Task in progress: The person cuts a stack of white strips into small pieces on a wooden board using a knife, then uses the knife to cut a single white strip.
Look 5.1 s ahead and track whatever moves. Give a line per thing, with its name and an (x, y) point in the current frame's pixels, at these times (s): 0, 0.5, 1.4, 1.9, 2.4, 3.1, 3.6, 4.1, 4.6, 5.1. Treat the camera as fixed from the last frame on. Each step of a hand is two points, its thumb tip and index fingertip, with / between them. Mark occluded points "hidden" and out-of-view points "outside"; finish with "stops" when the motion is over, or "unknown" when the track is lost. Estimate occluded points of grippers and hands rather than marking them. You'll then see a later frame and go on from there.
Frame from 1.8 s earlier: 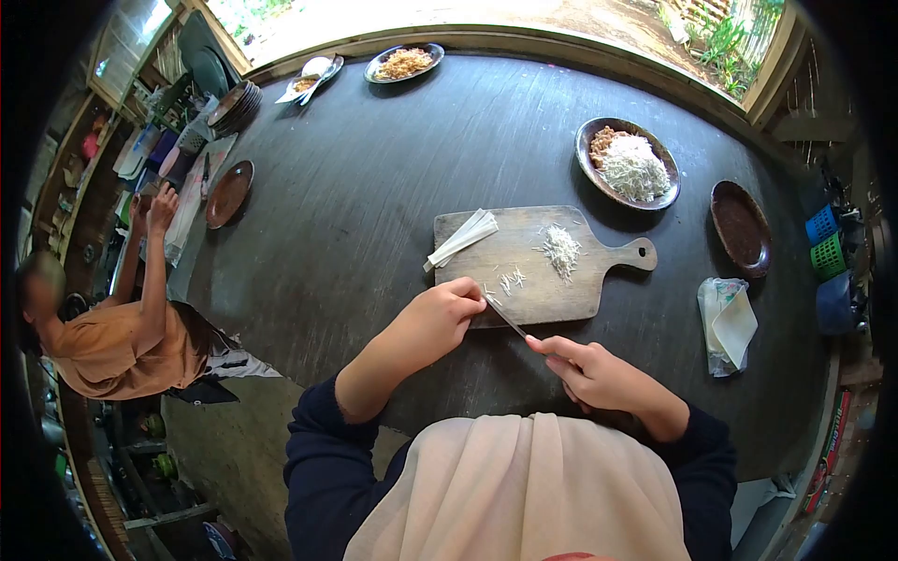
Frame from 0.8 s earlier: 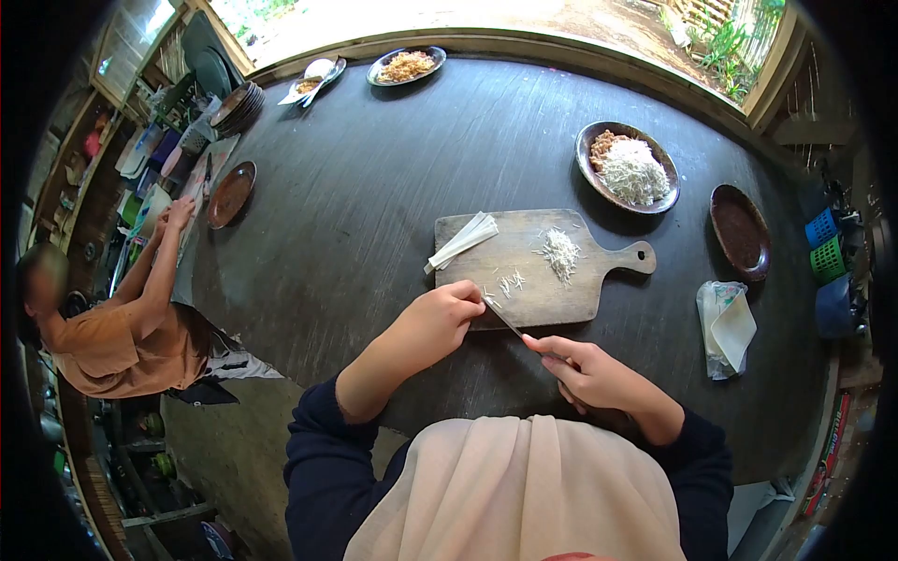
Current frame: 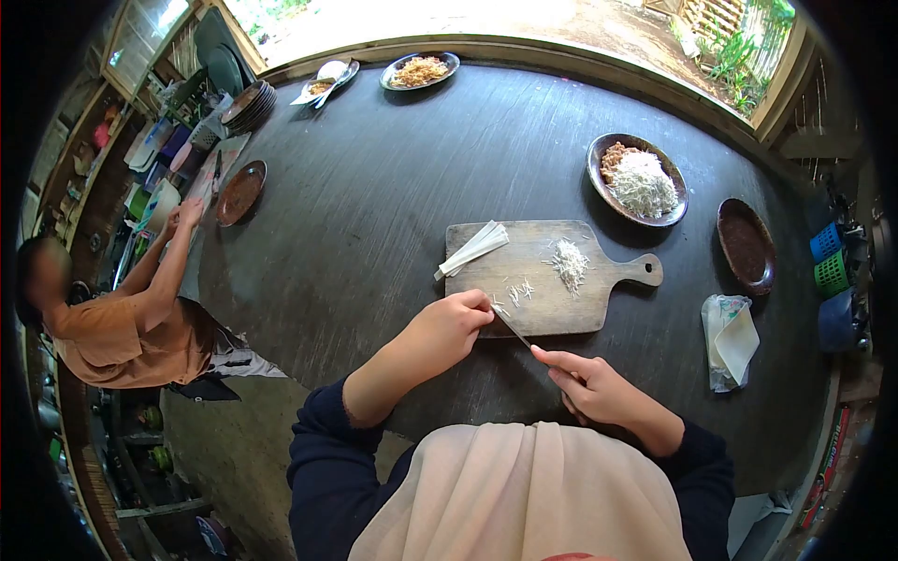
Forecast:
dark-handled knife: (526, 342) (526, 343) (533, 344) (526, 341) (526, 340) (530, 344) (552, 341) (602, 360) (546, 368) (562, 360)
right hand: (553, 374)/(530, 351) (552, 374)/(530, 352) (561, 374)/(538, 352) (554, 371)/(531, 350) (554, 372)/(531, 350) (557, 374)/(534, 354) (565, 366)/(547, 335) (610, 405)/(608, 355) (569, 414)/(559, 370) (577, 406)/(574, 366)

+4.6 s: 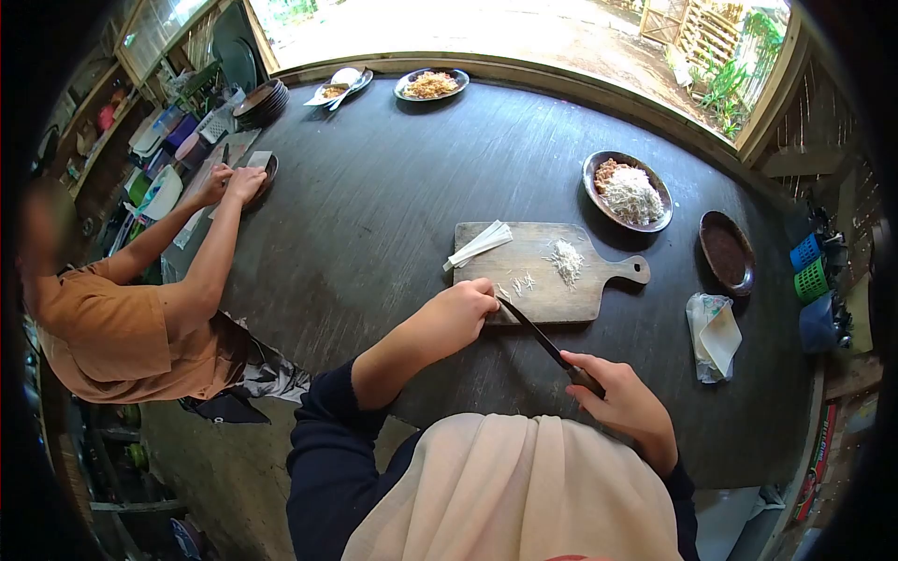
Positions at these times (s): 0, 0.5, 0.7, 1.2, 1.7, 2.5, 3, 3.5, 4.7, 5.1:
dark-handled knife: (550, 348) (564, 341) (569, 342) (562, 348) (579, 332) (559, 330) (559, 330) (588, 324) (587, 347) (602, 337)
right hand: (572, 391)/(562, 349) (578, 384)/(574, 347) (588, 384)/(584, 348) (588, 386)/(582, 352) (587, 376)/(585, 339) (571, 370)/(571, 333) (572, 369)/(571, 331) (594, 367)/(594, 330) (611, 386)/(603, 349) (616, 376)/(612, 338)

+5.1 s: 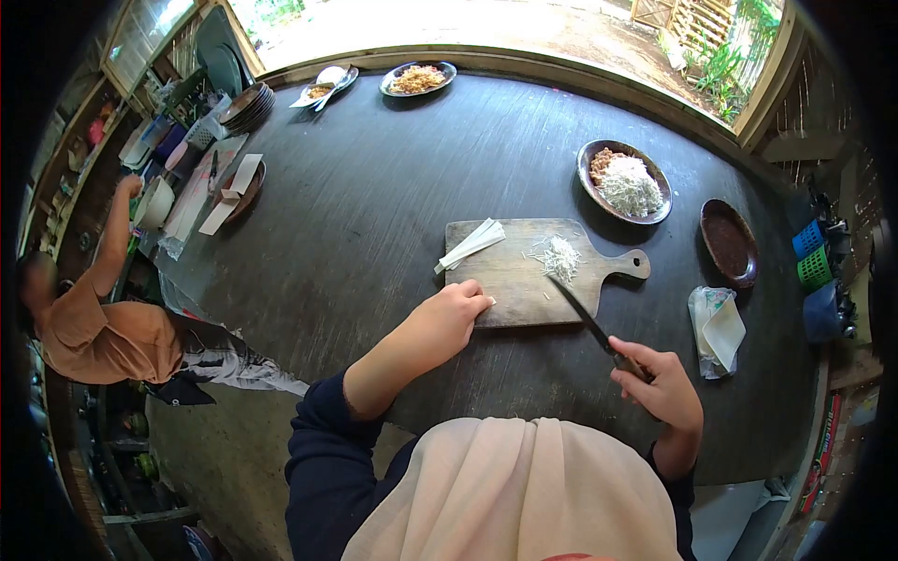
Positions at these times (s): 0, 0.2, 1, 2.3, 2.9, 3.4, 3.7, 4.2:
dark-handled knife: (600, 338) (592, 340) (585, 340) (608, 329) (617, 333) (614, 337) (606, 333) (558, 344)
short stack of white strips: (492, 300) (492, 304) (492, 300) (492, 299) (492, 299) (499, 300) (508, 299) (511, 297)
left hand: (472, 314)/(490, 302) (473, 319)/(491, 308) (474, 314)/(491, 303) (473, 313)/(491, 303) (472, 315)/(491, 302) (478, 314)/(498, 303) (491, 315)/(509, 303) (496, 320)/(514, 304)
right hand: (615, 378)/(611, 338) (606, 386)/(601, 347) (602, 383)/(596, 343) (620, 375)/(615, 337) (629, 374)/(624, 338) (627, 377)/(622, 341) (620, 376)/(615, 340) (580, 395)/(573, 355)

